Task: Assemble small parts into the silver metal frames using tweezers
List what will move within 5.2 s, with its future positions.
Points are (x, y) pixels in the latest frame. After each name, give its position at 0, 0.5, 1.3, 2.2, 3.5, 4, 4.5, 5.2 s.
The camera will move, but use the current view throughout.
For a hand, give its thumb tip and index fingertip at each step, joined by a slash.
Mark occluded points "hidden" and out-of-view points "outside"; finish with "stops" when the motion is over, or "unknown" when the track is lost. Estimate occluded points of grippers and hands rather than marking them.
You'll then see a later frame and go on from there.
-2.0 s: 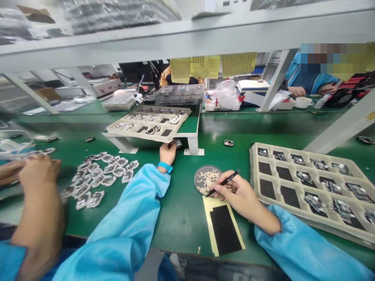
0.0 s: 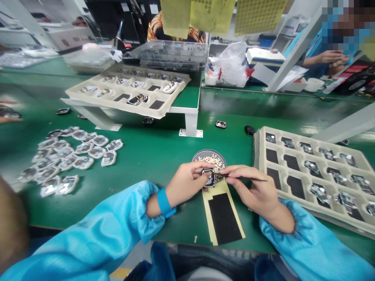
black tweezers: (243, 177) (248, 179) (329, 149) (250, 164) (228, 166) (228, 167) (232, 167) (223, 173)
silver metal frame: (208, 177) (209, 176) (206, 170) (203, 170) (211, 168) (212, 171) (209, 173) (203, 170)
small circuit board: (312, 168) (312, 168) hidden (226, 171) (211, 168) (212, 171) (210, 173) hidden
left hand: (213, 177)/(216, 168) (210, 178)/(216, 164) (209, 170)/(207, 159) (205, 158)/(207, 161) (214, 175)/(214, 160) (214, 175)/(217, 165) (209, 175)/(216, 167) (204, 171)/(211, 163)
right hand: (230, 181)/(230, 177) (231, 184)/(235, 178) (319, 148)/(301, 160) (237, 171)/(236, 170) (217, 171)/(221, 166) (214, 175)/(216, 170) (220, 171)/(218, 166) (215, 174)/(213, 172)

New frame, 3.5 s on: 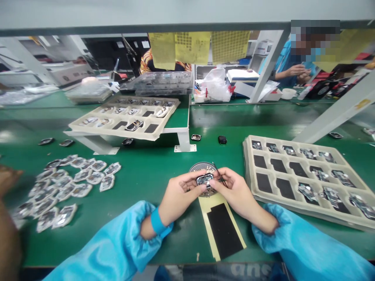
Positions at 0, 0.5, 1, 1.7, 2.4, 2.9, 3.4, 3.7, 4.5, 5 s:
black tweezers: (220, 176) (220, 177) (223, 177) (216, 183) (227, 171) (223, 187) (222, 189) (222, 188) (233, 180) (235, 182)
silver metal frame: (196, 137) (196, 137) (196, 137) (196, 137) (181, 152) (173, 160) (202, 178) (200, 180) stops
left hand: (208, 187)/(207, 172) (209, 187)/(211, 177) (204, 188)/(210, 179) (199, 184)/(205, 175) unknown
right hand: (210, 183)/(214, 177) (208, 187)/(210, 182) (213, 182)/(211, 178) (209, 186)/(207, 184) (219, 172)/(218, 180) (216, 196)/(215, 196) (215, 197)/(215, 197) (215, 197)/(216, 198) (221, 182)/(219, 180) (220, 186)/(219, 182)

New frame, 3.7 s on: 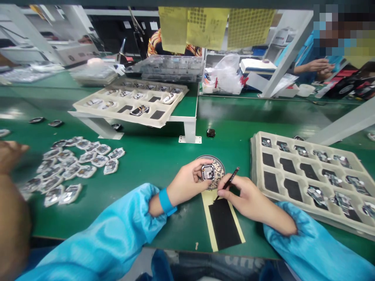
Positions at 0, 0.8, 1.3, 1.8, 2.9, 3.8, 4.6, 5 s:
black tweezers: (227, 183) (241, 175) (243, 178) (241, 176) (299, 136) (231, 170) (231, 167) (230, 166)
silver metal frame: (208, 173) (209, 175) (209, 175) (208, 174) (212, 187) (210, 174) (216, 173) (217, 173)
small circuit board: (283, 146) (283, 146) (283, 146) (283, 146) (291, 140) (210, 170) stops
left hand: (211, 183)/(215, 164) (214, 173)/(217, 166) (210, 175)/(216, 167) (210, 176)/(214, 166) (202, 181)/(210, 171) (206, 165)/(213, 162) (212, 177)/(214, 161) (217, 179)/(216, 164)
right hand: (219, 191)/(220, 192) (228, 177)/(226, 175) (226, 181)/(226, 177) (228, 181)/(228, 181) (286, 140)/(292, 138) (216, 178)/(216, 182) (219, 172)/(220, 180) (217, 175)/(220, 171)

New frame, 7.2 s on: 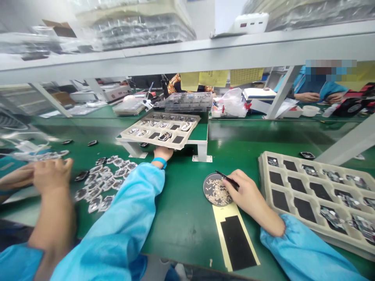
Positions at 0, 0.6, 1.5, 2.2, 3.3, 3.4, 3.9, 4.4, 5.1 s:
black tweezers: (229, 180) (240, 202) (238, 200) (255, 199) (247, 200) (247, 200) (250, 198) stops
silver metal frame: hidden (199, 165) (210, 185) (217, 195) (219, 198) (219, 198) (219, 196) (219, 196) (221, 198)
left hand: (180, 147)/(176, 143) (198, 161)/(199, 159) (216, 192)/(216, 181) (223, 191)/(218, 188) (223, 194)/(220, 190) (223, 194)/(220, 190) (224, 193)/(222, 188) (224, 197)/(221, 188) (228, 199)/(226, 188)
right hand: (226, 181)/(225, 184) (230, 209)/(229, 209) (230, 207)/(230, 208) (240, 203)/(241, 200) (232, 201)/(231, 197) stops

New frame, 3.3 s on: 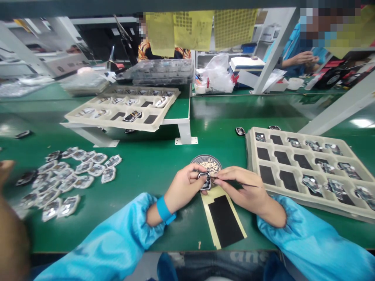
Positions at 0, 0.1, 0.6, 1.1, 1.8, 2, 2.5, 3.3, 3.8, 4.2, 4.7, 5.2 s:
black tweezers: (234, 181) (234, 181) (238, 179) (236, 181) (238, 179) (238, 180) (238, 182) (325, 179) (310, 162) (225, 167) (222, 171) (225, 173)
silver metal frame: (204, 182) (205, 182) (205, 180) (205, 180) (207, 182) (207, 183) (206, 183) (201, 181) (204, 187) (199, 176) (203, 176) (205, 176)
small circuit board: hidden hidden hidden hidden hidden hidden hidden (310, 182) (281, 168) (203, 174) (205, 175) (206, 176)
left hand: (209, 177)/(206, 173) (209, 177)/(206, 173) (210, 176)/(207, 171) (210, 180)/(207, 171) (214, 183)/(213, 171) (214, 184)/(214, 172) (213, 185)/(214, 174) (207, 181)/(202, 173) (214, 183)/(211, 179) (195, 165)/(202, 165) (203, 177)/(206, 164) (208, 183)/(208, 164)
right hand: (219, 184)/(218, 180) (218, 184)/(217, 180) (219, 184)/(219, 178) (218, 184)/(217, 179) (219, 182)/(218, 179) (218, 182)/(215, 179) (217, 179)/(214, 179) (315, 180)/(314, 178) (290, 166)/(284, 162) (210, 173)/(215, 178) (209, 178)/(213, 183) (211, 177)/(214, 182)

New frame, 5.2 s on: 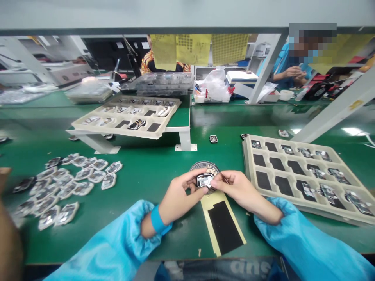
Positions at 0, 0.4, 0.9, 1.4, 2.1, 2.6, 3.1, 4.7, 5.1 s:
black tweezers: (224, 179) (224, 179) (226, 179) (223, 178) (224, 182) (223, 173) (226, 172) (229, 165) (225, 182)
left hand: (208, 189)/(207, 170) (207, 186)/(208, 171) (210, 189)/(210, 173) (211, 188)/(211, 173) (208, 185)/(211, 178) stops
right hand: (210, 182)/(213, 187) (210, 181)/(214, 183) (211, 184)/(212, 179) (209, 186)/(211, 182) (208, 187)/(213, 187) (206, 182)/(213, 183) (216, 174)/(215, 174) (218, 171)/(217, 173) (215, 193)/(216, 191)

